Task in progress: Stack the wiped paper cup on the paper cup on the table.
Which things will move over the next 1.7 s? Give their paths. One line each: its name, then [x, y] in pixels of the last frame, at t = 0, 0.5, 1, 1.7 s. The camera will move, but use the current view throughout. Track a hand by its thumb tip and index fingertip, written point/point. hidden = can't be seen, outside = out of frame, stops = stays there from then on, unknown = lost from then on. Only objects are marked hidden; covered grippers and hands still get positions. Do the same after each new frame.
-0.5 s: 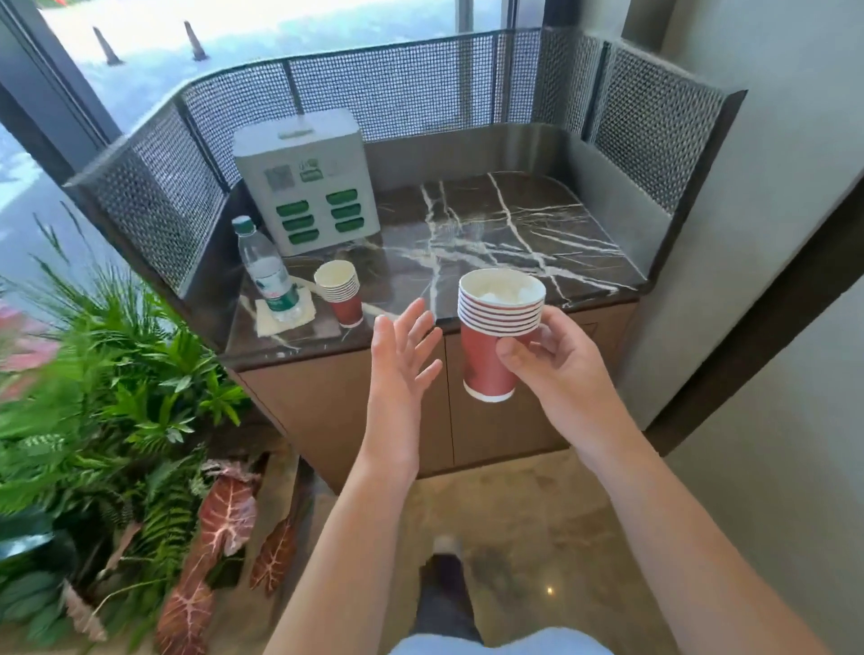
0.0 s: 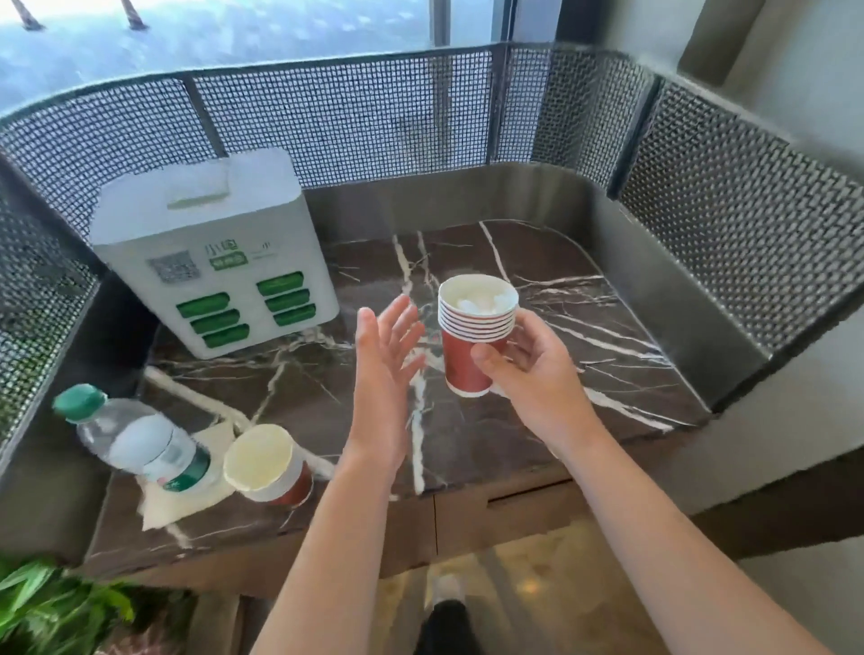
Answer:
stack of red paper cups: [474, 334] [436, 224] [429, 203] [427, 216]
left hand: [370, 305]/[411, 291] [370, 194]/[394, 202] [367, 186]/[390, 188] [381, 207]/[391, 209]
right hand: [469, 344]/[484, 306] [431, 228]/[444, 211] [426, 213]/[436, 193] [422, 227]/[434, 206]

